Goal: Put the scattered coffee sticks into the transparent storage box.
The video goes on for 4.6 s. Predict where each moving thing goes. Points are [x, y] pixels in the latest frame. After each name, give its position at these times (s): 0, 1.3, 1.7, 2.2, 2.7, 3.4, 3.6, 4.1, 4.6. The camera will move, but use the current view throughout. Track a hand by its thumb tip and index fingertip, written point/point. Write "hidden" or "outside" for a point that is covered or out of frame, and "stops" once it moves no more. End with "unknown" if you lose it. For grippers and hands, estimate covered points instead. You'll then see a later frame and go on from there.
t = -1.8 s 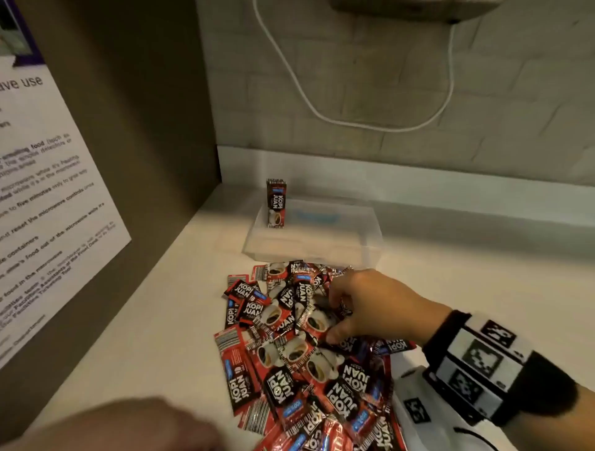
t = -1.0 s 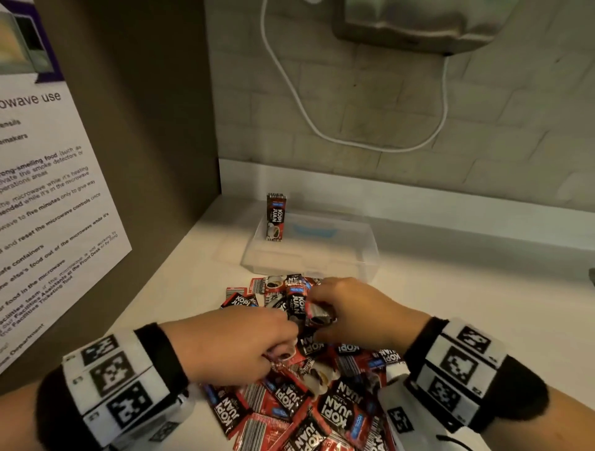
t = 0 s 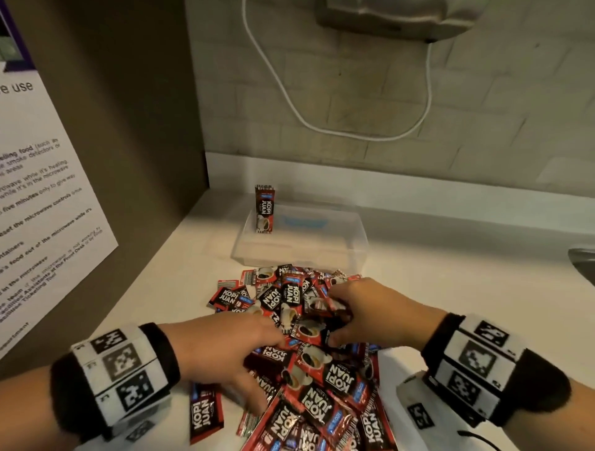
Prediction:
bunch of red coffee sticks: [333, 313] [328, 326] [397, 303] [385, 322] [369, 259] [378, 235] [396, 196] [360, 210] [353, 222]
small bunch of red coffee sticks: hidden [265, 342] [217, 356] [181, 345] [190, 341] [299, 179] [323, 178] [335, 213] [348, 221]
left hand: [274, 401]/[294, 344] [255, 361]/[260, 353] [174, 395]/[227, 351] [188, 376]/[175, 337] [157, 353]/[168, 350] [302, 199]/[312, 175] [324, 194]/[326, 177] [337, 224]/[341, 218] [351, 225]/[342, 218]
right hand: [324, 339]/[328, 315] [327, 347]/[327, 339] [388, 324]/[378, 308] [381, 351]/[382, 336] [363, 280]/[366, 274] [362, 252]/[362, 239] [366, 191]/[379, 194] [345, 197]/[348, 201] [359, 181]/[350, 197]

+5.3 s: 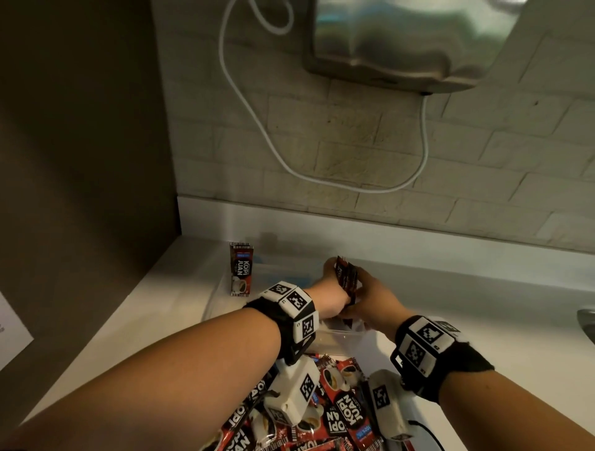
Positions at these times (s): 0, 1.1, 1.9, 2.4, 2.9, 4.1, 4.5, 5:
bunch of red coffee sticks: [347, 284] [350, 289] [352, 289] [349, 289] [344, 307] stops
bunch of red coffee sticks: hidden hidden hidden hidden hidden [317, 404] [344, 345] [329, 380]
left hand: [347, 288]/[334, 264] [349, 298]/[330, 268] [343, 288]/[342, 263] [336, 287]/[334, 262] [293, 327]/[301, 322] [256, 426]/[247, 395] [236, 433]/[231, 404] [251, 450]/[244, 417]
right hand: [333, 313]/[343, 269] [352, 328]/[343, 281] [346, 321]/[346, 269] [345, 323]/[356, 267] [364, 361]/[366, 353] [322, 450]/[321, 415] [334, 367]/[329, 350] [335, 410]/[334, 383]

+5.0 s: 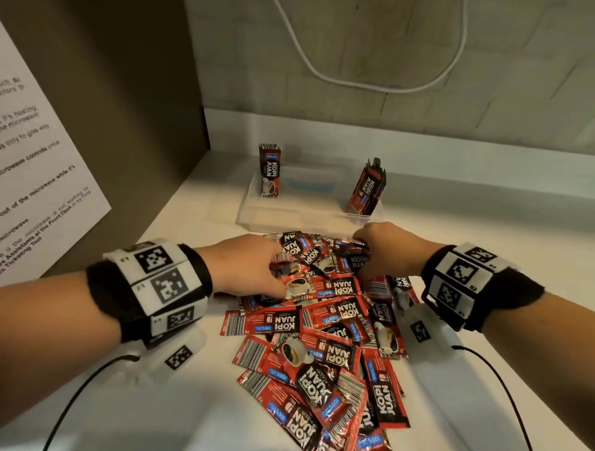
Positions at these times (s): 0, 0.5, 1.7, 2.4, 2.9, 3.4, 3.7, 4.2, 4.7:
bunch of red coffee sticks: [351, 254] [371, 220] [319, 255] [389, 175] [374, 182] [372, 186] [376, 185] stops
bunch of red coffee sticks: [284, 268] [291, 260] [285, 249] [307, 149] [336, 177] [358, 184] hidden hidden hidden
left hand: [289, 291]/[282, 273] [293, 280]/[290, 270] [283, 269]/[289, 268] [319, 148]/[312, 138] [350, 185]/[337, 182] [347, 199]/[352, 195] [359, 193]/[359, 159] [363, 194]/[366, 193] [363, 193]/[366, 183]
right hand: [356, 275]/[356, 256] [363, 234]/[357, 234] [315, 298]/[312, 260] [372, 166]/[373, 173] [358, 174]/[367, 149] [348, 203]/[403, 150] [354, 211]/[384, 168] [353, 211]/[371, 167] [356, 206]/[379, 168]

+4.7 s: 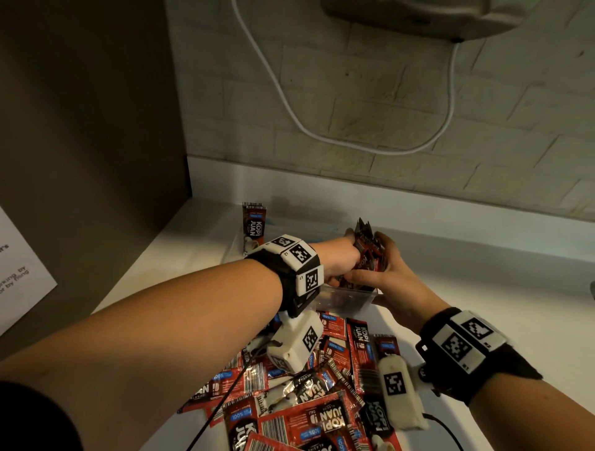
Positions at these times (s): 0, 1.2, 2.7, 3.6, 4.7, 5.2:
bunch of red coffee sticks: hidden [391, 358] [386, 317] [311, 343] [363, 324] [381, 378]
left hand: [352, 259]/[355, 245] [219, 355]/[223, 335] [283, 359]/[282, 339] outside outside/[249, 447] outside
right hand: [345, 278]/[369, 233] [382, 370]/[382, 329] [382, 347]/[365, 320] [305, 378]/[302, 364] [357, 354]/[344, 326] [369, 425]/[384, 398]

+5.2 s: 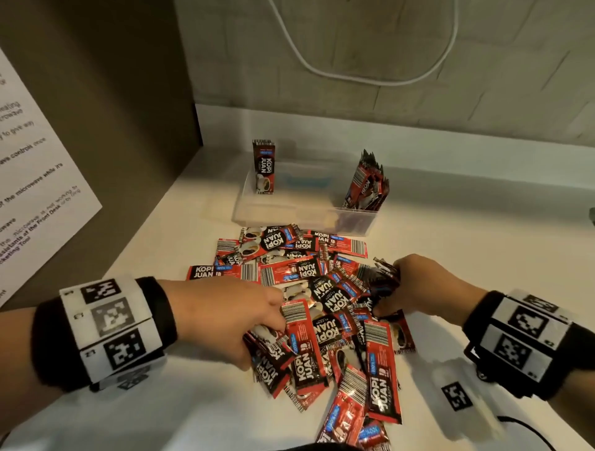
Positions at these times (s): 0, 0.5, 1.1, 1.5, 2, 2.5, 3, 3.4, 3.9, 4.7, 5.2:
bunch of red coffee sticks: [383, 278] [368, 226] [281, 299] [319, 212] [335, 175] hidden hidden hidden hidden hidden hidden
bunch of red coffee sticks: [270, 344] [261, 216] [275, 217] [261, 181] [325, 178] [320, 139] [346, 182] [358, 188] [363, 185] stops
left hand: [259, 366]/[278, 341] [267, 233]/[267, 223] [265, 233]/[265, 225] [292, 181]/[289, 176] [354, 205]/[349, 158] [346, 145]/[339, 136] [364, 189]/[357, 180] [362, 217]/[354, 187] [386, 208]/[366, 178] [368, 137]/[379, 180] [365, 133]/[377, 179]
right hand: [373, 313]/[386, 295] [355, 244]/[348, 223] [288, 325]/[281, 275] [301, 230]/[300, 216] [327, 124]/[316, 151] [374, 96]/[373, 104] [398, 145]/[398, 154] [382, 155]/[378, 170] [375, 154]/[363, 163] [382, 150]/[359, 165] [384, 149]/[366, 164]

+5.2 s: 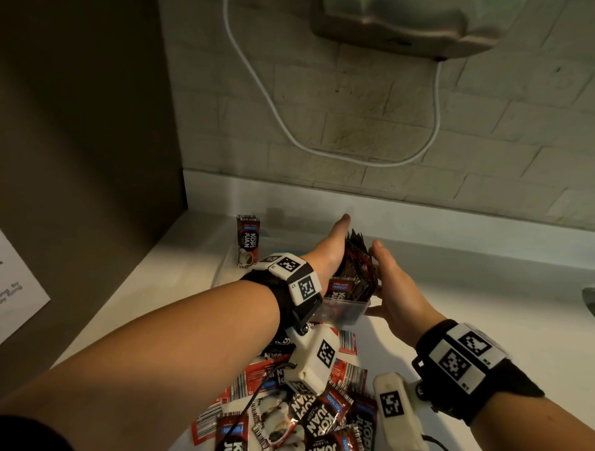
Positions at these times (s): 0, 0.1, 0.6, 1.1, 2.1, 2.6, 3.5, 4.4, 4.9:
bunch of red coffee sticks: hidden hidden hidden hidden hidden hidden [312, 365] [325, 400] [326, 371]
small bunch of red coffee sticks: hidden hidden hidden hidden hidden hidden hidden [276, 387] [279, 368]
left hand: [352, 216]/[366, 259] [355, 216]/[366, 259] [360, 217]/[345, 241] [342, 218]/[355, 252] [343, 213]/[348, 249] [292, 292]/[290, 294] [224, 436]/[251, 350] [274, 422]/[268, 401] [280, 385]/[279, 377]
right hand: [373, 239]/[354, 247] [373, 238]/[355, 247] [377, 239]/[367, 242] [364, 246]/[369, 241] [349, 249]/[363, 241] [334, 378]/[322, 345] [305, 389]/[291, 341] [318, 420]/[313, 391] [334, 386]/[347, 389]

